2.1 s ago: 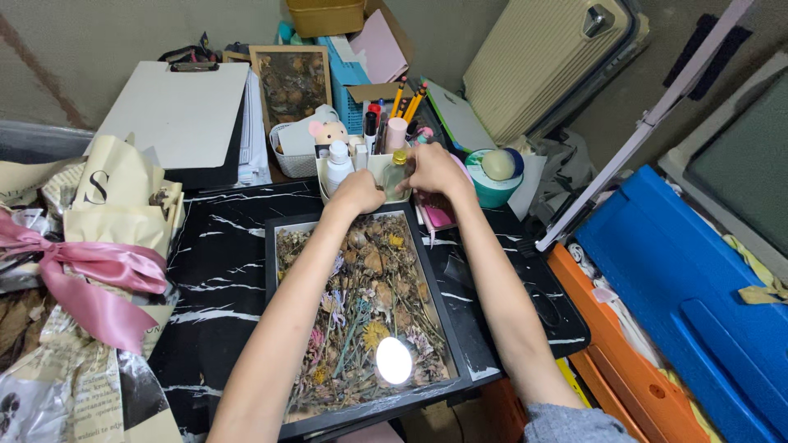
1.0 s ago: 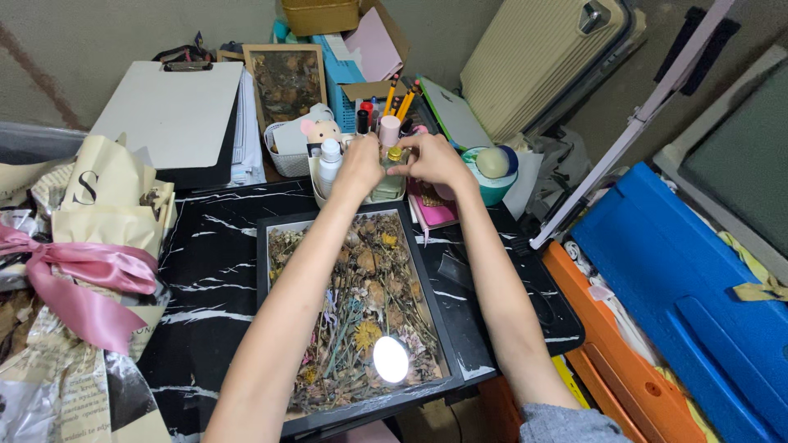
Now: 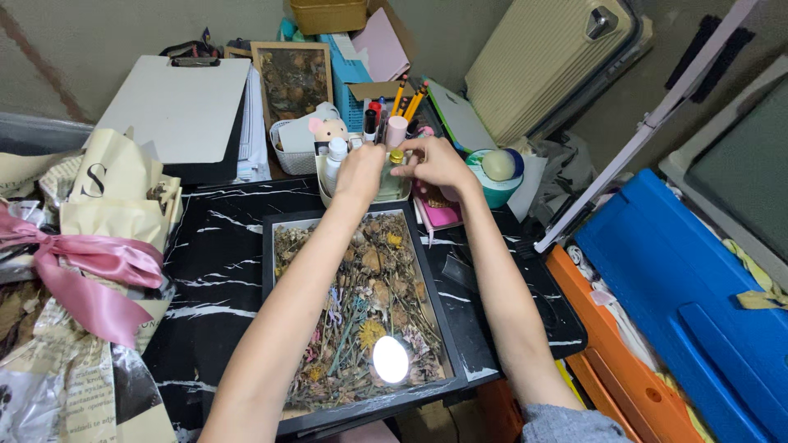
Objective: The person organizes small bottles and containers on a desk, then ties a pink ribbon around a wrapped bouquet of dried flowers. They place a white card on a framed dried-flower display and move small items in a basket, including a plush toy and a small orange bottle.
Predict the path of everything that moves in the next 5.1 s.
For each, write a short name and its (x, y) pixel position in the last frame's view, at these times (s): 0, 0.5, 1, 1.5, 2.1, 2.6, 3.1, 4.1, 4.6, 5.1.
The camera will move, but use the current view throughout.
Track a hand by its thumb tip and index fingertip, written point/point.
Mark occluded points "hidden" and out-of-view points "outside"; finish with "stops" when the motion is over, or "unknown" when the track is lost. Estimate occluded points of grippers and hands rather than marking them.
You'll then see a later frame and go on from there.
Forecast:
small glass bottle with yellow cap: (393, 177) (389, 178) (383, 177) (387, 183) (358, 176) stops
left hand: (373, 160)/(377, 158) (373, 178)/(381, 152) (375, 167)/(381, 155) (392, 172)/(386, 178) (391, 121)/(416, 133) (355, 132)/(358, 147) (302, 143)/(314, 141) (337, 142)/(384, 140) (372, 155)/(391, 165) (359, 179)/(356, 179)
right hand: (394, 176)/(396, 154) (395, 179)/(397, 153) (403, 157)/(408, 147) (392, 158)/(404, 161) (413, 111)/(418, 120) (403, 146)/(415, 150) (478, 154)/(512, 135) (320, 176)/(300, 148) (384, 150)/(378, 129) (365, 176)/(359, 158)

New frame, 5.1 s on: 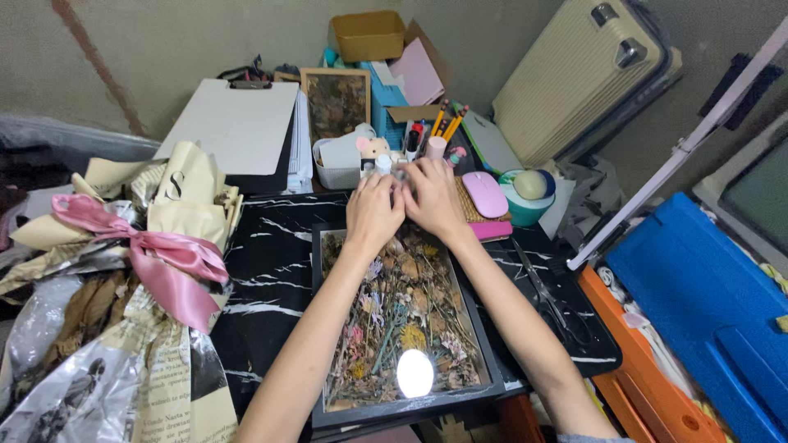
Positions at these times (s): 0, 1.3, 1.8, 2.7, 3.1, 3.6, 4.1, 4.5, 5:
pink satin ribbon: (150, 252) (150, 252) (150, 252) (150, 252) (150, 252) (150, 252) (150, 252) (150, 252) (147, 231)
left hand: (399, 189)/(395, 190) (396, 197)/(392, 196) (396, 199)/(392, 197) (396, 202)/(392, 204) (396, 203)/(391, 204) (392, 199)/(381, 209) (376, 200)/(368, 200) (201, 173)/(200, 164) (100, 220)/(89, 186)
right hand: (405, 187)/(401, 170) (400, 198)/(393, 181) (399, 200)/(394, 182) (402, 201)/(393, 185) (402, 202)/(393, 186) (401, 209)/(396, 201) (391, 205)/(386, 197) (277, 215)/(260, 208) (156, 209)/(146, 201)

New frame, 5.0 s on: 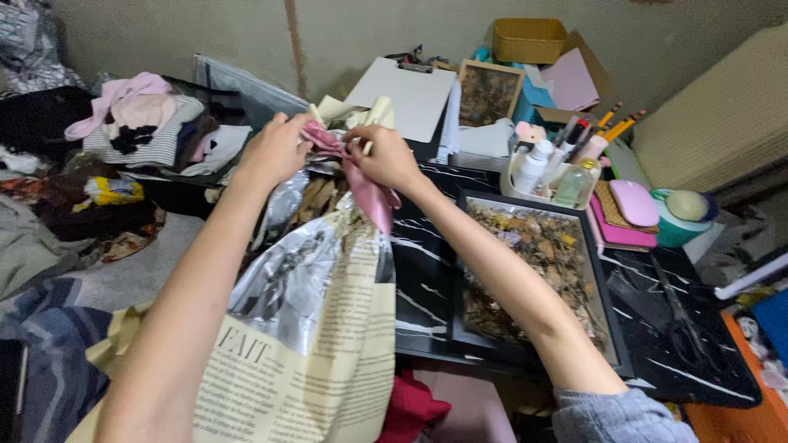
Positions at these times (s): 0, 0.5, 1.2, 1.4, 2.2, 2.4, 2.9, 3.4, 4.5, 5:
pink satin ribbon: (351, 160) (345, 166) (356, 173) (354, 169) (353, 174) (352, 174) (375, 154) (376, 149) (368, 167) (348, 158)
left hand: (309, 148)/(309, 120) (314, 147)/(303, 132) (342, 189)/(344, 126) (350, 196)/(328, 114) (351, 194)/(296, 119) (349, 191)/(299, 117) (348, 191)/(294, 124) (340, 189)/(314, 121) (323, 130)/(326, 127) (324, 144)/(332, 140)
right hand: (352, 147)/(345, 141) (354, 167)/(354, 159) (367, 151)/(367, 146) (371, 145)/(372, 137) (374, 151)/(375, 149) (364, 179)/(373, 174) (411, 95)/(400, 99) (530, 4)/(483, 36) (397, 179)/(412, 162) (369, 160)/(373, 157)

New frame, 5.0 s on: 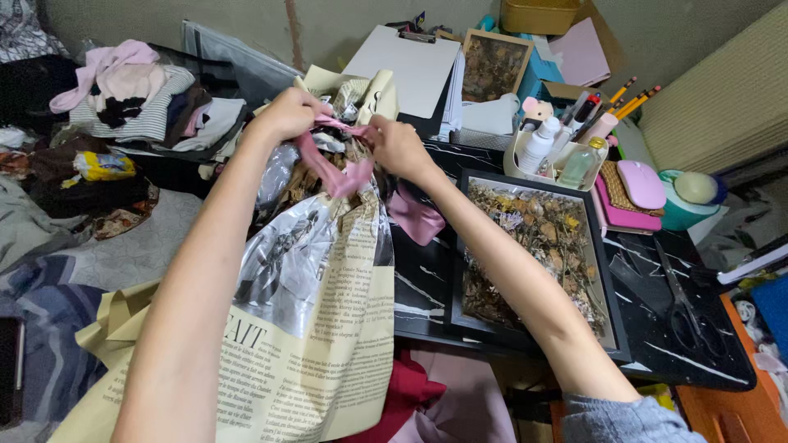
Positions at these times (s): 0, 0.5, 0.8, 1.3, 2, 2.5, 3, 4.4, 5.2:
newspaper-wrapped dried flower bouquet: (313, 256) (313, 256) (322, 253) (340, 252) (344, 251) stops
pink satin ribbon: (346, 133) (348, 137) (351, 136) (358, 139) (359, 137) (357, 135) (360, 141) (372, 155) (371, 157)
left hand: (320, 117)/(329, 113) (326, 120)/(322, 110) (312, 117)/(308, 114) (314, 121)/(305, 114) (316, 89)/(322, 106) (322, 83)/(330, 92) (346, 103)/(356, 111) (380, 160)/(342, 83) (374, 169)/(342, 116)
right hand: (368, 135)/(372, 132) (385, 145)/(389, 147) (398, 148)/(402, 148) (413, 153)/(416, 153) (415, 140)/(424, 149) (412, 138)/(420, 158) (413, 112)/(416, 127) (395, 164)/(396, 166) (404, 178)/(408, 179)

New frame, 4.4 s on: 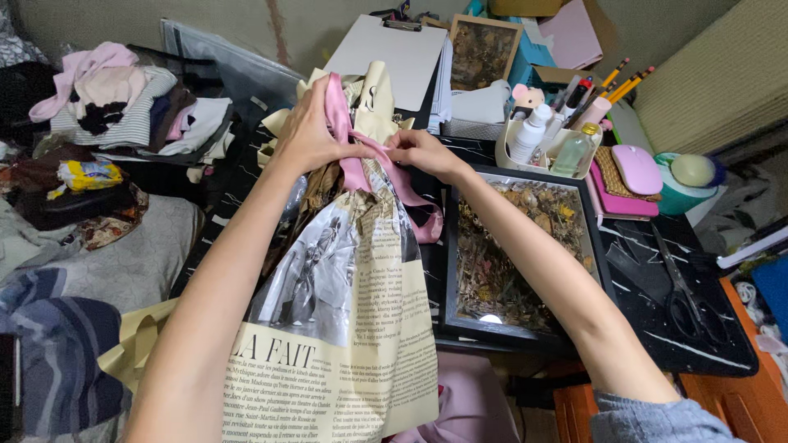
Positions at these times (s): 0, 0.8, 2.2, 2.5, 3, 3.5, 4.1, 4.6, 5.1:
newspaper-wrapped dried flower bouquet: (345, 246) (345, 248) (344, 248) (342, 244) (340, 245) (338, 243) (339, 241) (328, 244) (333, 248)
pink satin ribbon: (364, 148) (364, 150) (359, 130) (342, 119) (308, 112) (299, 99) (300, 109) (261, 106) (272, 109)
left hand: (373, 153)/(331, 73) (368, 162)/(332, 108) (362, 149)/(328, 110) (340, 113)/(326, 106) (295, 97)/(282, 87) (265, 80)/(280, 89) (237, 82)/(265, 95) (237, 84)/(265, 111) (256, 82)/(283, 110)
right hand: (389, 156)/(390, 158) (399, 170)/(402, 171) (376, 140)/(362, 130) (345, 134)/(353, 99) (324, 135)/(329, 89) (323, 94)/(316, 73) (311, 103)/(302, 119) (296, 118)/(295, 129) (296, 130)/(289, 121)

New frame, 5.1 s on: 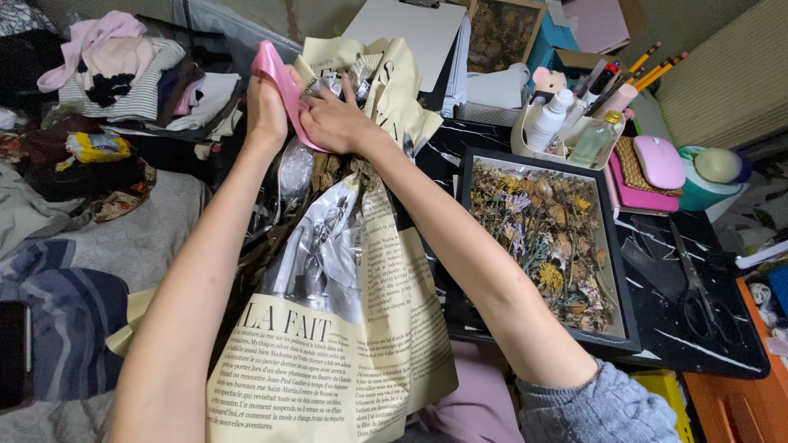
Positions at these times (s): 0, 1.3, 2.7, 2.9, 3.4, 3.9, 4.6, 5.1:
pink satin ribbon: (281, 86) (345, 64) (361, 100) (362, 90) (345, 78) (361, 100) (373, 106) (381, 109)
left hand: (265, 57)/(292, 88) (333, 30)/(348, 43) (344, 73)/(354, 95) (346, 70)/(356, 93) (362, 83)/(354, 95) (347, 65)/(356, 92) (329, 60)/(345, 94) (327, 60)/(342, 93)
right hand: (304, 109)/(298, 100) (338, 78)/(332, 85) (373, 122)/(380, 109) (409, 76)/(404, 61) (354, 134)/(372, 79) (376, 123)/(353, 51) (395, 81)/(384, 76) (430, 124)/(421, 87)

